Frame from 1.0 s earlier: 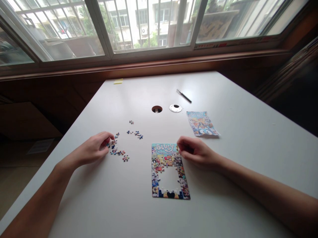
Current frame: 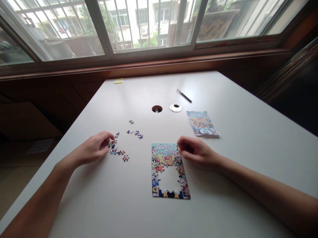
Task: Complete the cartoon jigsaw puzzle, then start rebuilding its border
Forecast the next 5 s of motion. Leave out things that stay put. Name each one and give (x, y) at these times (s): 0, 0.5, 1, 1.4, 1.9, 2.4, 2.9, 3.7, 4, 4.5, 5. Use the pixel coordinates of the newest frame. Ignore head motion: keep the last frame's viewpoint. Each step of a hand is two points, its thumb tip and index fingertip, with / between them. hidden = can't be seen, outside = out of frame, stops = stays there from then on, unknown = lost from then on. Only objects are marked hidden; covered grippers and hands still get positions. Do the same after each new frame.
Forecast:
left hand: (107, 148)/(114, 142) (107, 148)/(114, 142) (107, 148)/(114, 142) (107, 148)/(113, 142) (107, 148)/(113, 142) (106, 148)/(113, 143) (107, 148)/(114, 143) (108, 141)/(110, 139) stops

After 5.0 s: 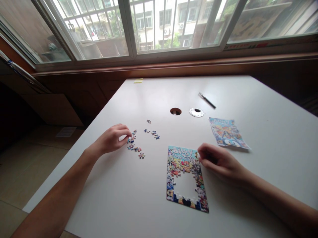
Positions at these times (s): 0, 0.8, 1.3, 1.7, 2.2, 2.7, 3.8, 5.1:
dark and white jigsaw piece: (149, 122) (149, 122) (149, 122) (149, 122) (162, 134) (187, 157) (192, 167) (188, 168)
orange multicolored jigsaw piece: (142, 155) (142, 155) (142, 156) (146, 156) stops
left hand: (129, 137)/(132, 139) (128, 137)/(132, 139) (141, 156)/(144, 158) (145, 158)/(146, 157) (153, 122)/(150, 122) (184, 159)/(185, 160) (188, 178)/(196, 170) (189, 173)/(183, 172)
right hand: (202, 160)/(204, 161) (202, 161)/(205, 161) (202, 161)/(204, 161) (202, 161)/(204, 161) (202, 161)/(205, 160) (201, 165)/(203, 164) (198, 168)/(195, 169) (196, 171)/(194, 172)

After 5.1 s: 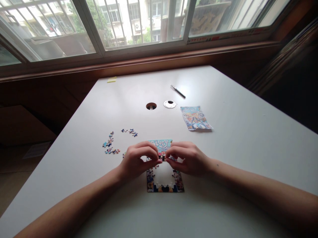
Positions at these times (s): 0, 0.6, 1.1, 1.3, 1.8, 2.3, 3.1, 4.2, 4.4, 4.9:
dark and white jigsaw piece: (162, 157) (163, 157) (161, 164) stops
left hand: (162, 162)/(157, 162) (161, 162)/(160, 163) (150, 158)/(157, 163) (153, 163)/(160, 165) (153, 164)/(160, 165) (153, 165)/(158, 168) (125, 141)/(128, 143) (106, 142)/(105, 146) stops
right hand: (169, 158)/(167, 160) (170, 157)/(169, 159) (169, 163)/(170, 165) (168, 163)/(169, 165) (169, 161)/(169, 165) (170, 162)/(167, 165) (176, 146)/(171, 146) (175, 146)/(176, 145) stops

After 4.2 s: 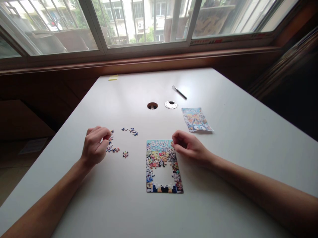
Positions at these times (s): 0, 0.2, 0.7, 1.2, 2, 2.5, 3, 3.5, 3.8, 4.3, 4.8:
red and white jigsaw piece: (111, 138) (111, 138) (111, 138) (111, 138) (111, 138) (111, 138) (116, 141) (119, 141) (122, 141) (166, 163) hidden
left hand: (106, 140)/(105, 144) (105, 140)/(105, 145) (105, 140)/(105, 144) (105, 140)/(105, 142) (106, 133)/(112, 133) (104, 138)/(106, 140) (113, 140)/(119, 137) (116, 142)/(117, 143) (118, 144)/(119, 141) (167, 164)/(168, 164) (168, 166)/(165, 168)
right hand: (176, 147)/(177, 146) (175, 147)/(176, 146) (175, 147)/(176, 146) (176, 147)/(176, 146) (174, 146)/(176, 146) (173, 145)/(176, 146) (173, 146)/(176, 147) (174, 146)/(176, 146) (175, 145)/(176, 143) (175, 149)/(171, 149) (172, 150)/(168, 151)

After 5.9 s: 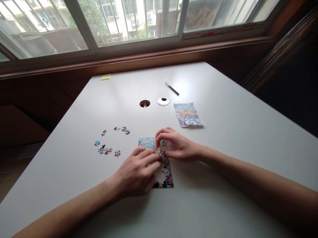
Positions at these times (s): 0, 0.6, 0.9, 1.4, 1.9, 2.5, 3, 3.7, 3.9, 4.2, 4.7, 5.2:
dark multicolored jigsaw piece: (109, 150) (109, 150) (109, 150) (109, 150) (109, 150) (109, 150) (110, 150) (140, 161) (151, 166) (149, 166) (150, 161) (147, 166)
left hand: (154, 172)/(165, 166) (96, 139)/(101, 139) (105, 149)/(110, 148) (115, 155)/(120, 152) (115, 154)/(120, 153) (97, 142)/(104, 142) (105, 151)/(114, 150) (135, 162)/(142, 161) (146, 170)/(151, 168) (144, 172)/(148, 170) (138, 161)/(142, 158) (141, 166)/(143, 166)
right hand: (167, 150)/(159, 149) (166, 142)/(164, 140) (165, 141)/(164, 140) (166, 142)/(164, 140) (167, 142)/(164, 141) (167, 143)/(164, 141) (167, 143)/(164, 141) (158, 156)/(155, 155) (155, 170)/(151, 166) (158, 166)/(153, 169) (156, 158)/(155, 159) (155, 166)/(151, 167)

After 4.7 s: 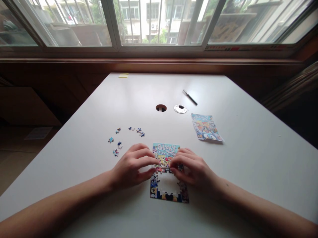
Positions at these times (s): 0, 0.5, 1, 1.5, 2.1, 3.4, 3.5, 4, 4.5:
dark multicolored jigsaw piece: (166, 170) (164, 175) (164, 179) (163, 174) stops
left hand: (155, 168)/(160, 165) (158, 174)/(159, 174) (158, 178)/(158, 179) (150, 175)/(157, 179) (150, 175)/(157, 178) (149, 176)/(157, 180) (150, 177)/(158, 179) (149, 177)/(160, 179) (149, 177)/(162, 175)
right hand: (173, 168)/(173, 169) (173, 177)/(169, 177) (173, 181)/(171, 184) (170, 174)/(172, 177) (168, 175)/(170, 177) (169, 175)/(168, 176) (170, 175)/(168, 176) stops

